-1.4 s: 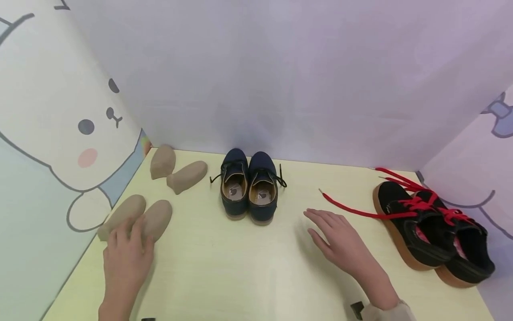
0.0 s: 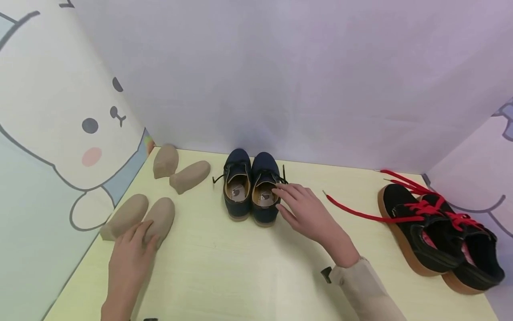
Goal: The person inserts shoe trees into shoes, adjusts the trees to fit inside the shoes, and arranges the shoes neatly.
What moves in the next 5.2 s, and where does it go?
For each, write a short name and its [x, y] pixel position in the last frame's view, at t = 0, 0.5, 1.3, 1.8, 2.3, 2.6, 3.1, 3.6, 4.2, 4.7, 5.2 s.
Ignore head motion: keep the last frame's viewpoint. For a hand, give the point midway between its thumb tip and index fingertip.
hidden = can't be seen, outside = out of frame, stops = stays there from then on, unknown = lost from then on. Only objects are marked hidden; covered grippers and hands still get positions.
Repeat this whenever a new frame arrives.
beige shoe tree: [159, 220] [168, 219] [192, 217] [205, 214] [213, 209] [217, 206] [227, 202] [231, 200] [235, 196] [239, 192] [240, 190]
left hand: [149, 233] [158, 232] [182, 231] [195, 226] [204, 220] [209, 217] [220, 211] [225, 208] [232, 202] [236, 196] [236, 191]
right hand: [276, 201] [266, 194] [254, 182] [251, 179] [249, 182] [248, 180] stops

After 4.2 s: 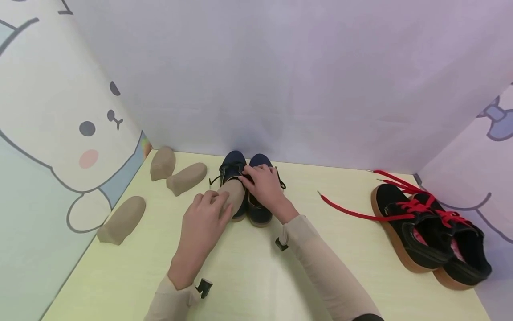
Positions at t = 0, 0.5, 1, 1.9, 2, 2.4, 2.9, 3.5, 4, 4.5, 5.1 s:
beige shoe tree: [231, 195] [234, 192] [235, 189] [235, 186] stops
left hand: [228, 202] [232, 196] [232, 192] [233, 184] [234, 183] [234, 183] [236, 183] [226, 185] stops

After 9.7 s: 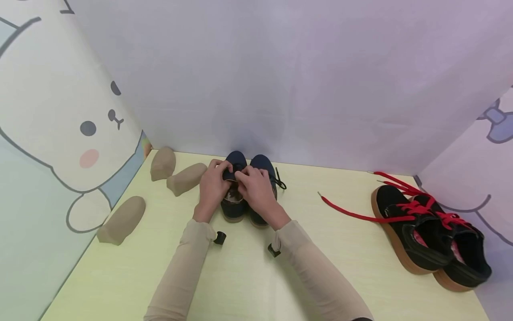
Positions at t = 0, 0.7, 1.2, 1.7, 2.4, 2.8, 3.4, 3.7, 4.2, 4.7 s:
left hand: [230, 176] [227, 181] [210, 176] [180, 176] [174, 181] [173, 180] [174, 177] [175, 179] [177, 185] [178, 191]
right hand: [238, 185] [237, 184] [237, 184] [237, 184] [236, 185] [236, 184] [236, 184] [238, 183] [243, 184] [255, 188]

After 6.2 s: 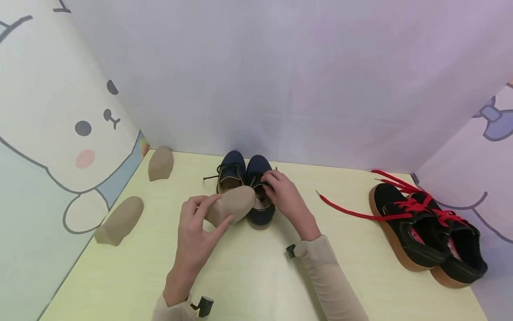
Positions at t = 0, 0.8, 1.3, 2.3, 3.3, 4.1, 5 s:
beige shoe tree: [232, 205] [244, 208] [251, 207] [260, 202] [262, 201] [262, 198] [263, 195]
left hand: [226, 211] [246, 212] [256, 208] [268, 201] [267, 205] [267, 200] [269, 197]

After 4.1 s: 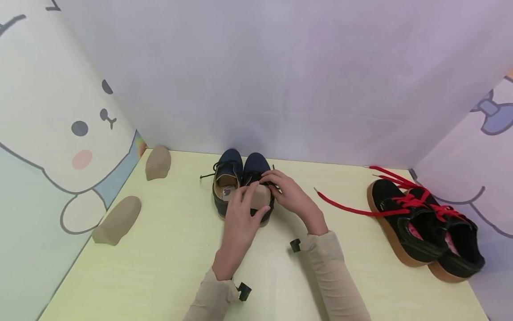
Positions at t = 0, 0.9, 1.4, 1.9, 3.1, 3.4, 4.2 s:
left hand: [264, 198] [266, 195] [265, 192] [264, 193] [261, 194] [261, 193] [255, 189]

